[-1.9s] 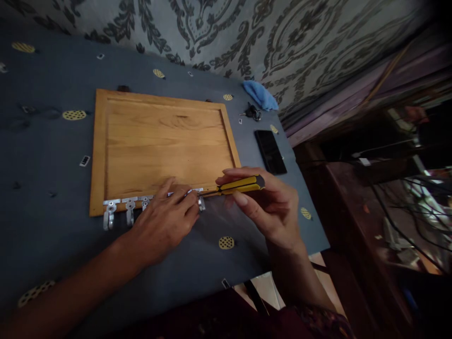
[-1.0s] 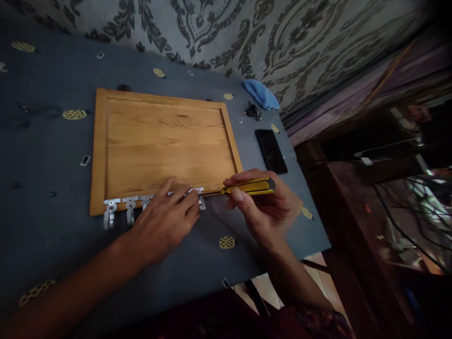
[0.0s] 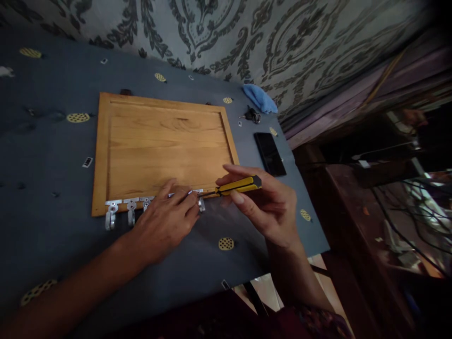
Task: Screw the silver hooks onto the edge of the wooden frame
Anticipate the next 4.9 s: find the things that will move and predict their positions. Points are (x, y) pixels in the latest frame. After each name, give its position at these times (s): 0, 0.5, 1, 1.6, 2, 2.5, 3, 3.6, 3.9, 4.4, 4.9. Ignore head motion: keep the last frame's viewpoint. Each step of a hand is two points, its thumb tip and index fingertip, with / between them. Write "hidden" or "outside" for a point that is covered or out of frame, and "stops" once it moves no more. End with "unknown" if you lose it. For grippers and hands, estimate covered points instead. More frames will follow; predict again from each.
right hand: (226, 194)/(224, 170) (219, 199)/(216, 182) (229, 187)/(234, 184) (218, 197)/(220, 190) (215, 195)/(220, 187) (217, 191)/(220, 186) (227, 190)/(228, 182) (219, 197)/(220, 192) (228, 188)/(223, 181) (217, 187)/(226, 187) (226, 185)/(231, 189)

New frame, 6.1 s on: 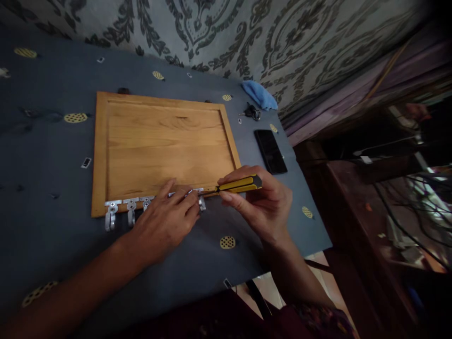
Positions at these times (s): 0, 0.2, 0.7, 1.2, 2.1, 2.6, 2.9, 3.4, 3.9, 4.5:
right hand: (216, 192)/(223, 188) (219, 189)/(223, 178) (217, 189)/(218, 189) (217, 188)/(216, 185) (225, 184)/(223, 182) (221, 189)/(223, 186) (220, 190)/(219, 180) (216, 190)/(221, 191) (229, 189)/(225, 171) (220, 190)/(220, 184)

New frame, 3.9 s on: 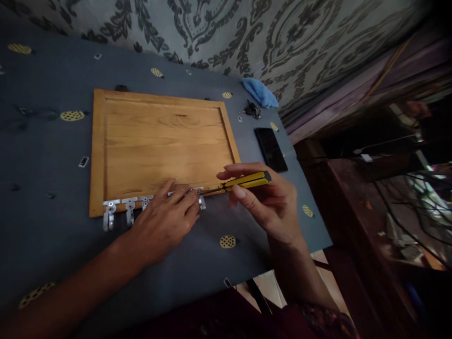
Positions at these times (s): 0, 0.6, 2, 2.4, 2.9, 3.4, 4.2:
yellow and black screwdriver: (237, 184) (235, 185) (248, 170) (260, 170) (267, 178) (275, 186) hidden
left hand: (200, 211)/(200, 200) (200, 211)/(200, 201) (284, 162)/(278, 173) (301, 157)/(281, 169) (300, 168)/(293, 180) (285, 135)/(282, 148) (263, 145)/(299, 159)
right hand: (229, 188)/(226, 169) (220, 189)/(220, 183) (218, 202)/(202, 198) (216, 203)/(200, 199) (216, 205)/(201, 200) (214, 205)/(201, 201) (221, 205)/(203, 201)

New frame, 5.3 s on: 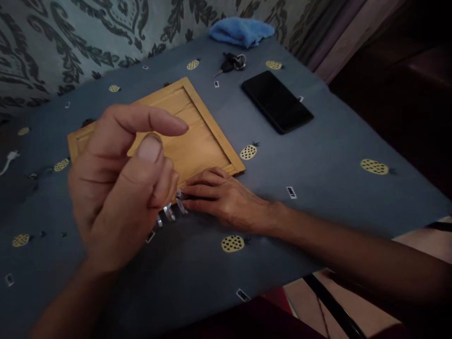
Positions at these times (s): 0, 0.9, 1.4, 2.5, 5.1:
left hand: (159, 136)/(180, 132) (147, 130)/(170, 137) (168, 143)/(175, 136) (154, 141)/(151, 131) unknown

